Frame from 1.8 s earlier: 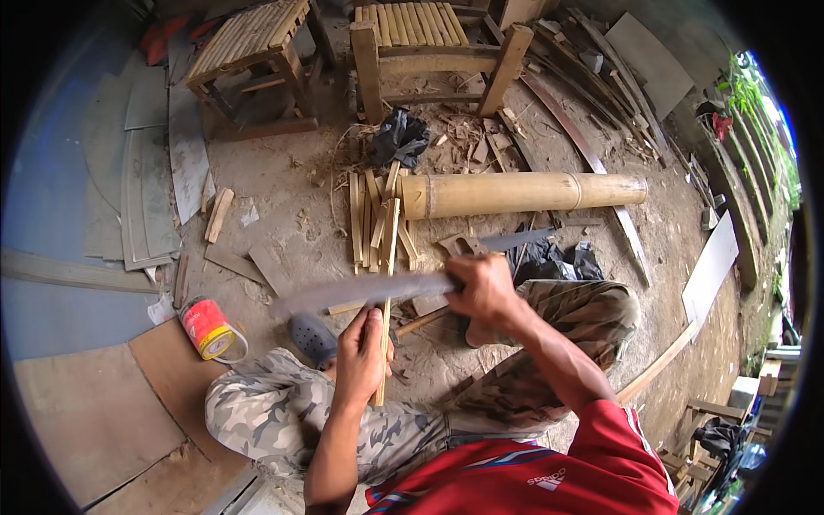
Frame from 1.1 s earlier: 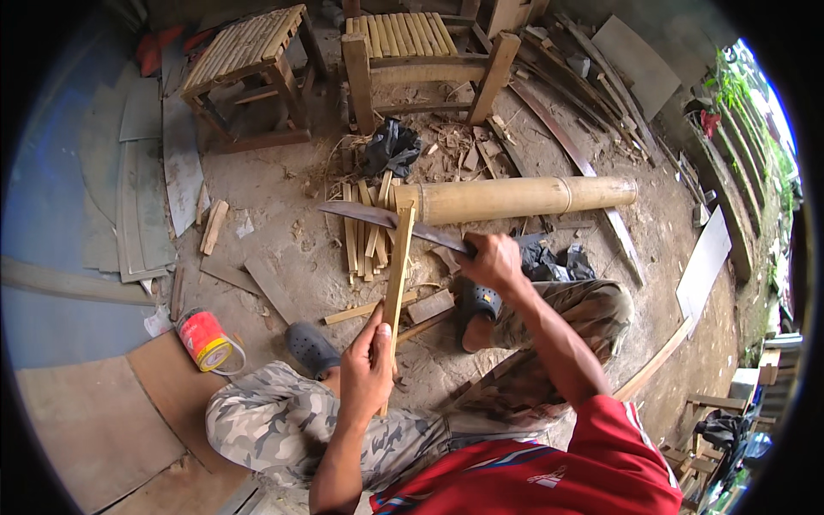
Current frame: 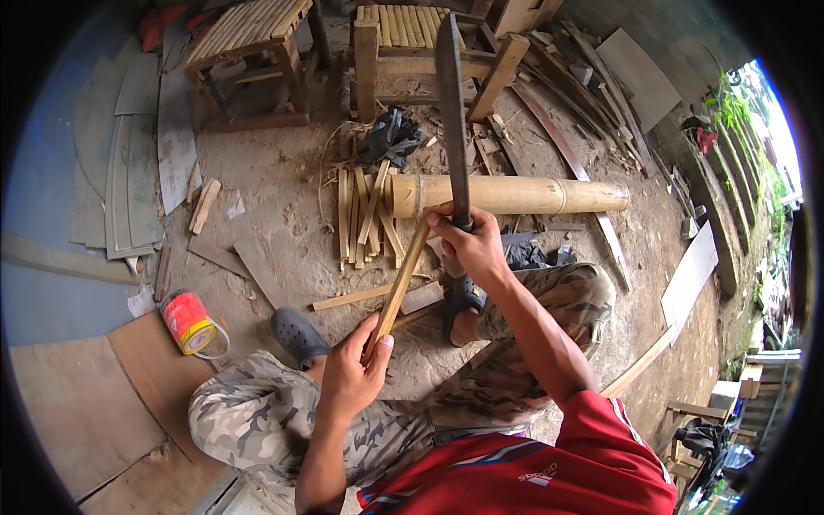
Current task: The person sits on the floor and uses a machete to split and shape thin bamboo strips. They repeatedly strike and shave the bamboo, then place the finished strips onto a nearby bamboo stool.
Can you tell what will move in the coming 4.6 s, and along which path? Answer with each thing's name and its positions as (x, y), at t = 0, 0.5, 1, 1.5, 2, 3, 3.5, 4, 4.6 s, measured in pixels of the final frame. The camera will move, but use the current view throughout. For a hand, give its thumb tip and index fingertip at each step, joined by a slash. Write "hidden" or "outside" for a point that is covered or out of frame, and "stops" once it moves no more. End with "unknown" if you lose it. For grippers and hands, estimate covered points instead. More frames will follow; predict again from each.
machete: (456, 148) (455, 150) (342, 340) (348, 341) (372, 279) (374, 259) (361, 321) (389, 240) (420, 197)
flat bamboo strip: (399, 286) (366, 275) (349, 282) (362, 285) (359, 281) (354, 281) (374, 286) stops
left hand: (387, 337)/(379, 319) (353, 324)/(370, 311) (343, 319)/(353, 295) (357, 327)/(356, 299) (356, 324)/(352, 296) (359, 315)/(352, 289) (370, 324)/(377, 296) (369, 326)/(373, 291) (364, 329)/(379, 295)
right hand: (429, 221)/(431, 217) (445, 207)/(450, 227) (399, 328)/(399, 315) (400, 317)/(401, 303) (422, 280)/(429, 278) (429, 282)/(433, 280) (414, 314)/(421, 303) (437, 258)/(444, 256) (455, 225)/(464, 230)

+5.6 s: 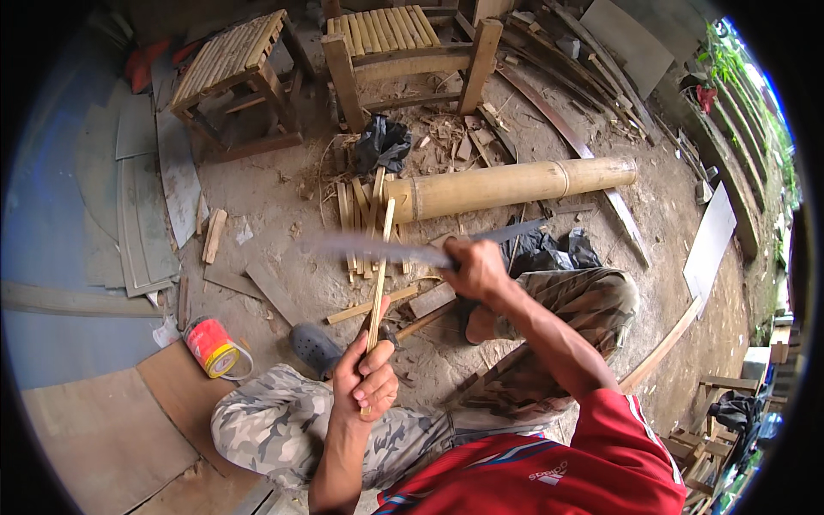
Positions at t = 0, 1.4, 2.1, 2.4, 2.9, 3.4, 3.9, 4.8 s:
machete: (399, 252) (375, 325) (402, 243) (401, 233) (398, 244) (407, 222) (450, 169) (363, 323)
flat bamboo strip: (377, 299) (381, 290) (386, 300) (390, 297) (389, 293) (395, 293) (388, 288) (365, 290)
left hand: (361, 335)/(384, 303) (382, 339)/(377, 310) (387, 345)/(380, 314) (389, 353)/(381, 319) (389, 344)/(379, 314) (392, 347)/(384, 319) (388, 338)/(371, 305) (373, 333)/(366, 321)
right hand: (442, 261)/(449, 261) (433, 300)/(436, 292) (450, 259)/(457, 256) (447, 249)/(454, 250) (444, 247)/(448, 243) (448, 238)/(456, 235) (466, 221)/(471, 222) (421, 317)/(423, 307)

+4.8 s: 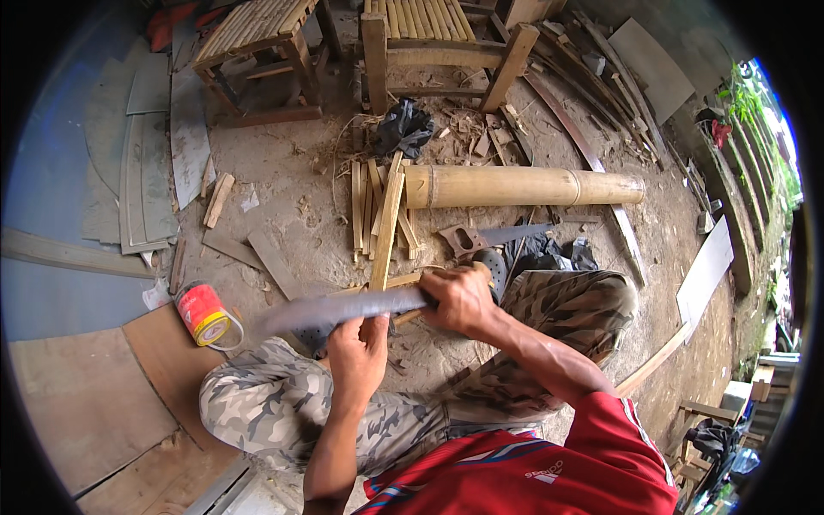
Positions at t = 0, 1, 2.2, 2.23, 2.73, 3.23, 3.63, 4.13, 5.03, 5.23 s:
machete: (371, 303) (403, 239) (426, 195) (427, 191) (441, 175) (399, 200) (486, 174) (498, 173) (370, 288) (370, 325)
flat bamboo strip: (380, 268) (377, 269) (380, 273) (380, 268) (365, 239) (293, 248) (334, 276) (411, 306) (379, 288) (379, 281)
left hand: (384, 312)/(376, 299) (382, 319)/(365, 305) (378, 322)/(362, 306) (380, 321)/(363, 305) (381, 291)/(372, 277) (355, 262)/(332, 245) (280, 288)/(297, 270) (351, 374)/(359, 352) (379, 340)/(387, 312) (380, 335)/(390, 331)
right hand: (430, 303)/(433, 292) (456, 251)/(462, 250) (470, 225)/(478, 225) (470, 226)/(478, 226) (462, 254)/(473, 263) (413, 287)/(420, 285) (452, 232)/(455, 234) (462, 208)/(464, 218) (424, 289)/(439, 284) (427, 304)/(436, 294)

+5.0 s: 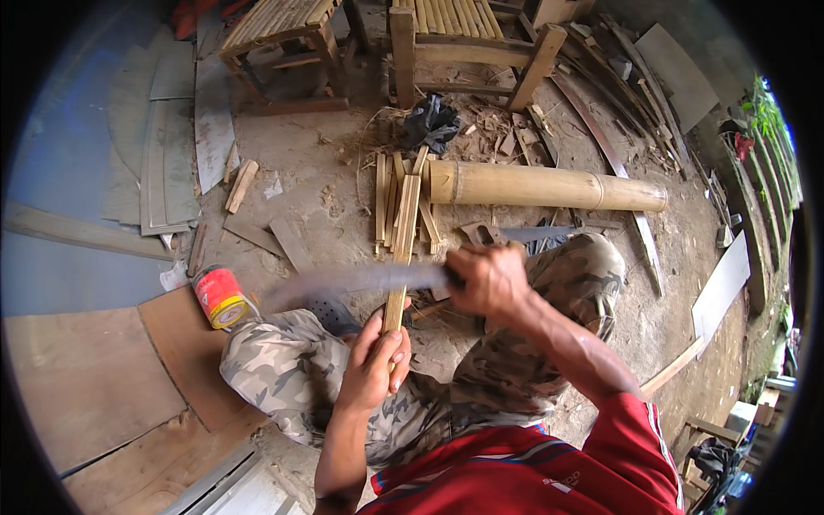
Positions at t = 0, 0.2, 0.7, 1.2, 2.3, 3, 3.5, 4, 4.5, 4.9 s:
machete: (390, 277) (388, 314) (407, 273) (435, 248) (390, 335) (428, 250) (412, 324) (469, 201) (397, 329) (413, 305)
flat bamboo strip: (399, 277) (400, 270) (403, 278) (422, 289) (413, 285) (415, 298) (419, 302) (402, 288) (418, 281) (424, 295)
left hand: (396, 329)/(406, 302) (398, 324)/(408, 321) (406, 337)/(414, 315) (416, 345)/(425, 334) (416, 348)/(416, 323) (420, 358)/(404, 320) (421, 365)/(412, 329) (404, 357)/(408, 324) (420, 340)/(426, 336) (425, 347)/(432, 325)
right hand: (444, 281)/(459, 277) (446, 297)/(455, 287) (457, 279)/(473, 276) (487, 258)/(501, 258) (452, 324)/(459, 315) (477, 274)/(485, 267) (471, 289)/(480, 284) (502, 246)/(517, 252) (460, 325)/(468, 309) (468, 285)/(477, 280)

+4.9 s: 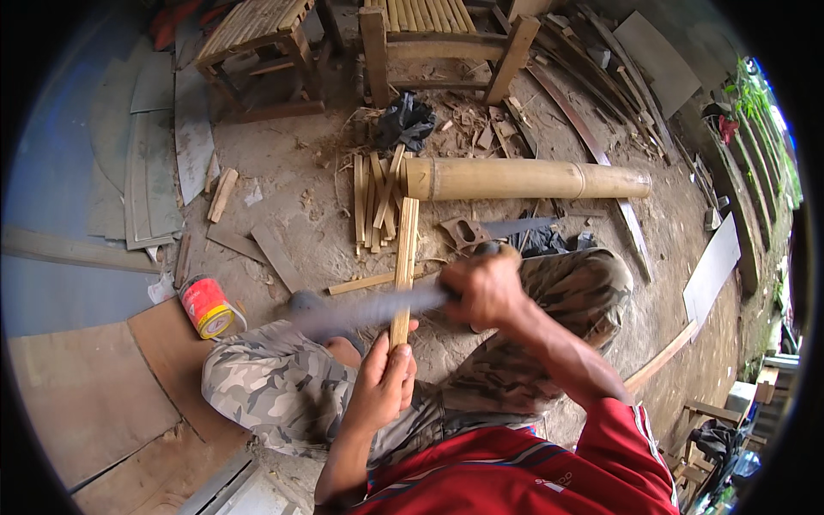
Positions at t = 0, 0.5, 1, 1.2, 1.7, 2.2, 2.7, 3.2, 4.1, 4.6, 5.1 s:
machete: (393, 304) (457, 184) (391, 247) (395, 263) (363, 265) (339, 262) (341, 259) (337, 248) (335, 269) (331, 276) (327, 276)
flat bamboo strip: (402, 294) (339, 313) (313, 294) (323, 279) (319, 267) (322, 261) (322, 260) (325, 262) (322, 263) (326, 261) (320, 267)
left hand: (406, 346)/(412, 323) (345, 360)/(348, 335) (303, 298)/(302, 287) (310, 280)/(305, 270) (308, 268)/(300, 264) (311, 252)/(305, 256) (300, 249)/(308, 265) (305, 254)/(315, 267) (298, 256)/(319, 267) (299, 258)/(319, 269) (295, 264)/(317, 273)
right hand: (447, 281)/(456, 276) (487, 225)/(502, 228) (395, 272)/(404, 276) (403, 291)/(409, 292) (373, 295)/(382, 298) (352, 289)/(367, 294) (354, 286)/(365, 294) (356, 284)/(364, 287) (356, 295)/(365, 294) (354, 298)/(362, 299) (355, 302)/(363, 305)

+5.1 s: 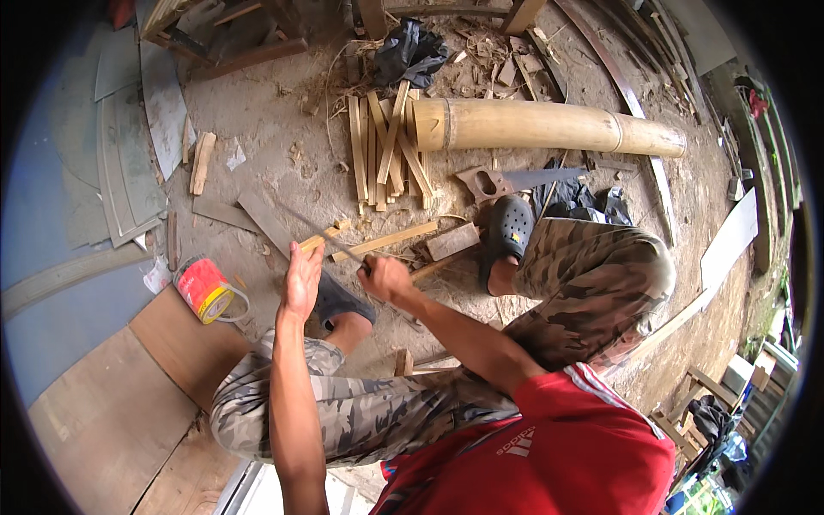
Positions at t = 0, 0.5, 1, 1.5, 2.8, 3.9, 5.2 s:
machete: (330, 239) (358, 237) (338, 256) (367, 244) (346, 248) (388, 136) (461, 81)
flat bamboo strip: (319, 238) (320, 236) (316, 236) (316, 235) (321, 241) (288, 211) (410, 252)
flat bamboo strip: (385, 241) (385, 241) (385, 241) (385, 241) (385, 241) (386, 197) (389, 234)
left hand: (289, 243)/(317, 242) (288, 240)/(317, 237) (285, 240)/(315, 240) (283, 240)/(314, 238) (302, 245)/(313, 247) (239, 275)/(263, 256) (400, 309)/(419, 296)
right hand: (362, 268)/(372, 269) (369, 268)/(379, 267) (367, 278)/(375, 277) (383, 279)/(391, 279) (368, 275)/(374, 274) (386, 170)/(395, 186) (443, 189)/(457, 183)

